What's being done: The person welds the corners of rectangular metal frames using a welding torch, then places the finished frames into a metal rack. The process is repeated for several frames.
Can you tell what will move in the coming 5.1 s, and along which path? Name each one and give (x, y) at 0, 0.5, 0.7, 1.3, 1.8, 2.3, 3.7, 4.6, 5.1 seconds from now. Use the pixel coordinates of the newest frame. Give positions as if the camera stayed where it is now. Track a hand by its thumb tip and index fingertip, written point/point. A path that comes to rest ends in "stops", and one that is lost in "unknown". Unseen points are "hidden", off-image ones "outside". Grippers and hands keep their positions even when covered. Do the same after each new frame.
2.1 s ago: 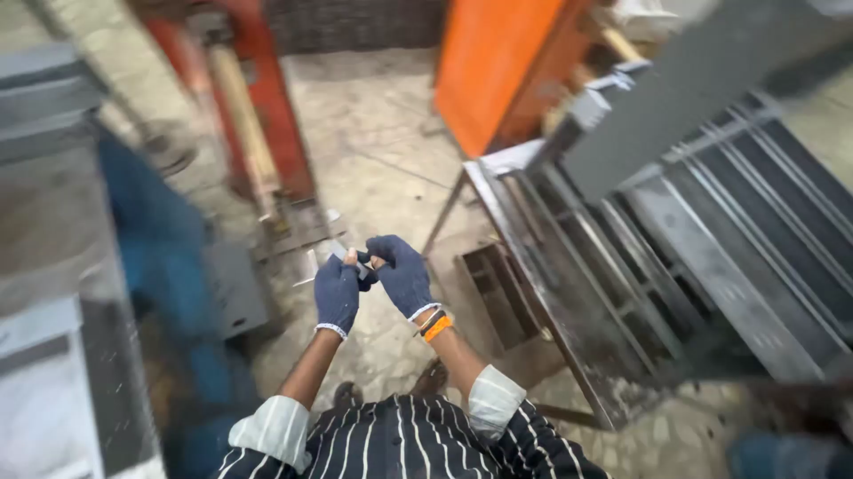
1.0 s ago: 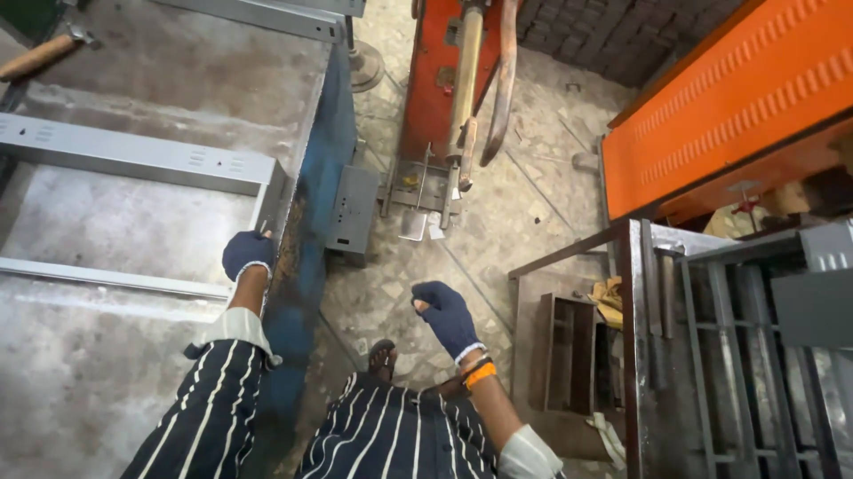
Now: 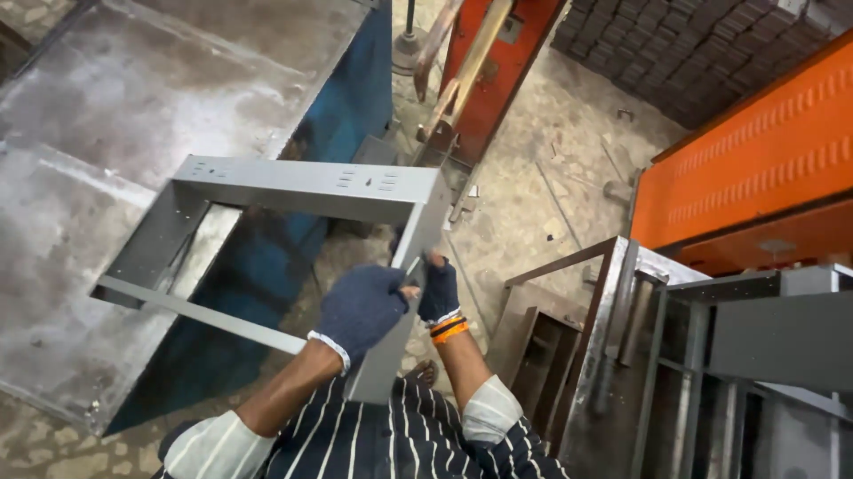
grey rectangular metal frame: (280, 259) (431, 336) (436, 332) (415, 226) (380, 131) (386, 113) (382, 118) (393, 109) (392, 108)
small flat metal strip: hidden (407, 301) (411, 296) (401, 262) (422, 241) (398, 176) (418, 108) (425, 112) (424, 112)
left hand: (413, 287)/(398, 290) (420, 315)/(413, 322) (421, 308)/(421, 319) (405, 267)/(410, 289) (419, 246)/(425, 260) (397, 180)/(396, 206) (412, 111)/(423, 98) (441, 133)/(444, 103) (433, 129)/(441, 86)
right hand: (439, 250)/(413, 246) (446, 269)/(429, 244) (448, 268)/(433, 240) (454, 194)/(441, 177) (425, 179)/(489, 140) (416, 202)/(478, 145) (412, 206)/(464, 143) stops

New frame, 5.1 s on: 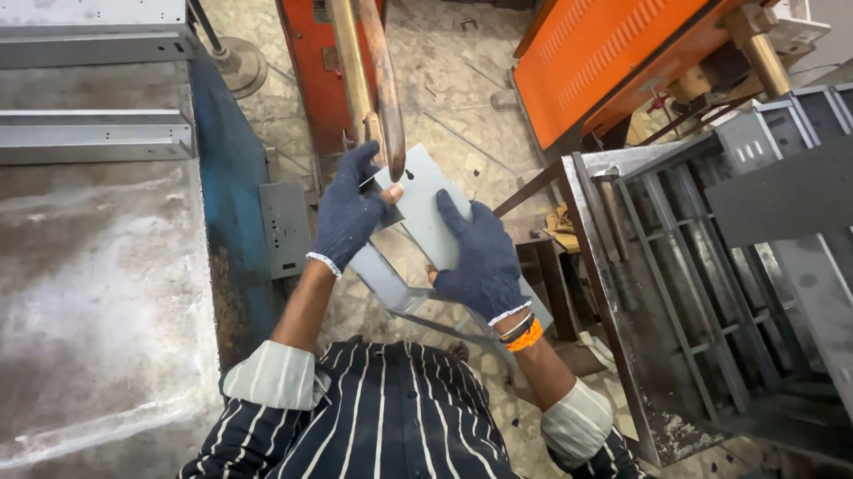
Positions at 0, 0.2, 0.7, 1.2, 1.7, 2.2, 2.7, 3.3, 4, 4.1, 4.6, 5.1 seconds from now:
grey rectangular metal frame: (440, 253) (440, 251) (438, 245) (447, 246) (449, 251) (450, 243) (448, 240) (447, 241) (450, 240) (450, 240) (454, 241) (443, 225)
small flat metal strip: (372, 178) (369, 179) (363, 173) (353, 176) (350, 179) (353, 184) (350, 186) (360, 187) (358, 184) (357, 185) (363, 181) (345, 155)
left hand: (395, 190)/(369, 142) (379, 183)/(375, 154) (374, 181)/(376, 159) (366, 178)/(365, 157) (362, 178)/(360, 161) (362, 181)/(360, 165) (366, 191)/(360, 166) (396, 210)/(359, 177) (397, 203)/(362, 175) (397, 200)/(361, 174) (401, 199)/(365, 171) (391, 175)/(348, 146)
right hand: (431, 274)/(443, 190) (433, 270)/(445, 190) (431, 267)/(438, 185) (431, 263)/(434, 186) (435, 266)/(436, 190) (432, 265)/(434, 189) (434, 265)/(434, 188) (431, 260)/(435, 188) (434, 262)/(437, 190) (434, 265)/(436, 192) (434, 263)/(440, 189) (418, 238)/(428, 162)

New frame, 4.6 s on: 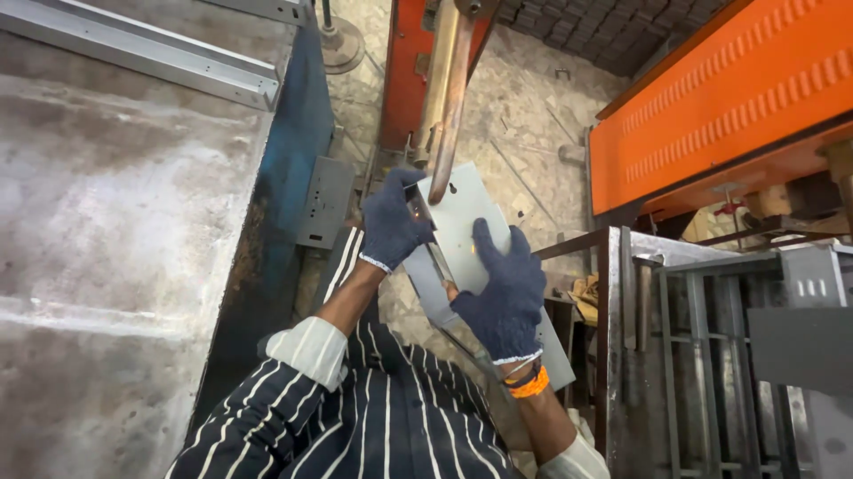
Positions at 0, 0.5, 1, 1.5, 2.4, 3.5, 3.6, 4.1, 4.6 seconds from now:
grey rectangular metal frame: (477, 274) (473, 254) (490, 244) (506, 237) (497, 254) (509, 349) (517, 368) (519, 391) (487, 372)
small flat metal strip: (412, 186) (404, 156) hidden hidden hidden hidden hidden (411, 269) (436, 269)
left hand: (441, 215)/(417, 177) (439, 190)/(410, 149) (448, 215)/(418, 163) (457, 218)/(415, 176) (451, 219)/(424, 163) (452, 277)/(462, 236) (449, 283)/(466, 255) (414, 269)/(417, 271) (442, 262)/(438, 275)
right hand: (450, 288)/(482, 219) (443, 259)/(479, 189) (478, 257)/(492, 187) (493, 263)/(490, 190) (476, 269)/(492, 199) (471, 318)/(548, 256) (476, 341)/(551, 278) (498, 400)/(590, 335) (623, 450)/(747, 401)

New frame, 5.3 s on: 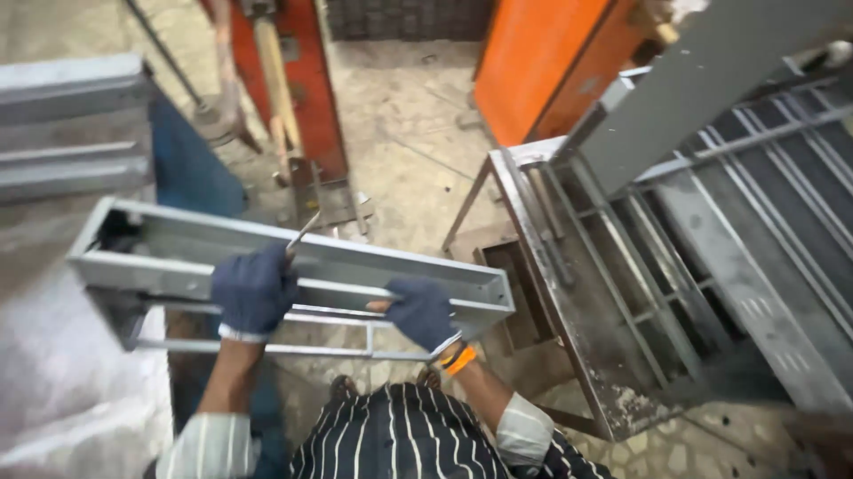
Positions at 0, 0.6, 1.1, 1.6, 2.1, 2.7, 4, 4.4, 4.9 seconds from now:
grey rectangular metal frame: (293, 286) (270, 293) (278, 317) (219, 366) (217, 297) (228, 254) (215, 233) stops
small flat metal strip: (304, 230) (232, 238) (171, 245) (185, 262) (171, 205) (177, 157) (296, 156) (284, 155) hidden
left hand: (290, 262)/(286, 259) (218, 266)/(215, 239) (162, 262)/(179, 284) (184, 284)/(205, 305) (167, 225)/(198, 244) (172, 173)/(199, 192) (212, 173)/(202, 158) stops
right hand: (370, 304)/(384, 294) (319, 302)/(336, 284) (344, 311)/(364, 294) (311, 285)/(307, 275) (263, 256)/(281, 178) (268, 207)/(270, 153) (306, 165)/(301, 150) (300, 171)/(282, 144) (271, 139)/(260, 138)

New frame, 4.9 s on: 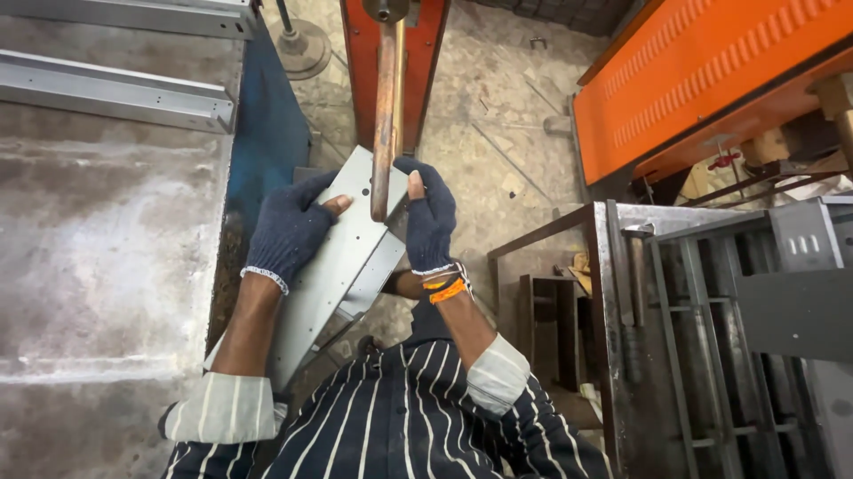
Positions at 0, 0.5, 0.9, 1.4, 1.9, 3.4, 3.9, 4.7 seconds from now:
grey rectangular metal frame: (327, 269) (323, 270) (325, 274) (322, 279) (321, 280) (316, 282) (311, 286) (286, 300)
left hand: (343, 199)/(340, 175) (343, 196)/(339, 175) (344, 198)/(334, 179) (335, 207)/(331, 188) (337, 208)/(331, 189) (332, 210)/(327, 187) (334, 215)/(330, 195) (324, 210)/(314, 194)
right hand: (416, 175)/(402, 164) (370, 237)/(406, 168) (376, 223)/(410, 173) (369, 230)/(401, 179) (374, 228)/(402, 179) (370, 233)/(400, 189) (377, 226)/(399, 191) (397, 268)/(396, 215)

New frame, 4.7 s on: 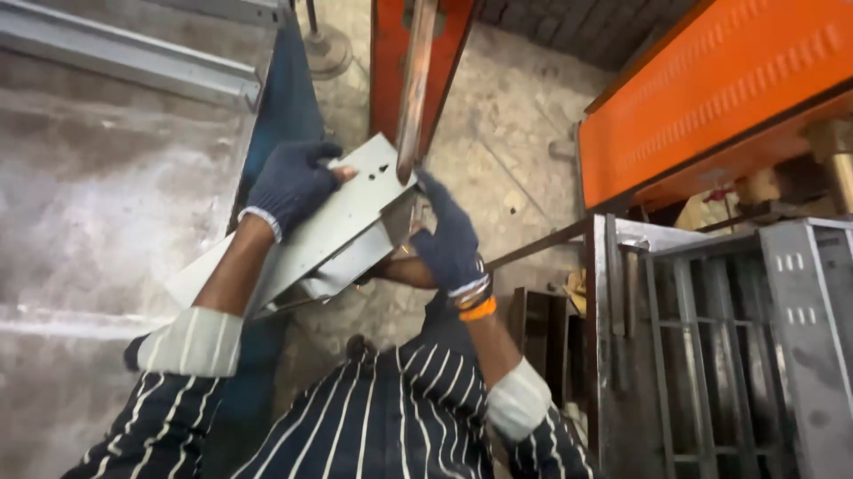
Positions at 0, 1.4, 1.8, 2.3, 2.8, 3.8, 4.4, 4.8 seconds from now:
grey rectangular metal frame: (307, 239) (302, 269) (290, 302) (334, 353) (393, 368) outside outside outside
small flat metal strip: (417, 178) (420, 215) (407, 236) (449, 301) (488, 362) (557, 314) (633, 312) (621, 285)
left hand: (352, 160)/(343, 147) (330, 175)/(323, 197) (301, 208)/(295, 235) (389, 282)/(379, 235) (482, 365)/(471, 360) (590, 326)/(578, 323) (658, 323)/(645, 320) (645, 290)/(633, 291)
right hand: (414, 223)/(420, 171) (419, 222)/(423, 200) (410, 241)/(411, 227) (433, 272)/(431, 264) (488, 400)/(491, 386) outside outside outside

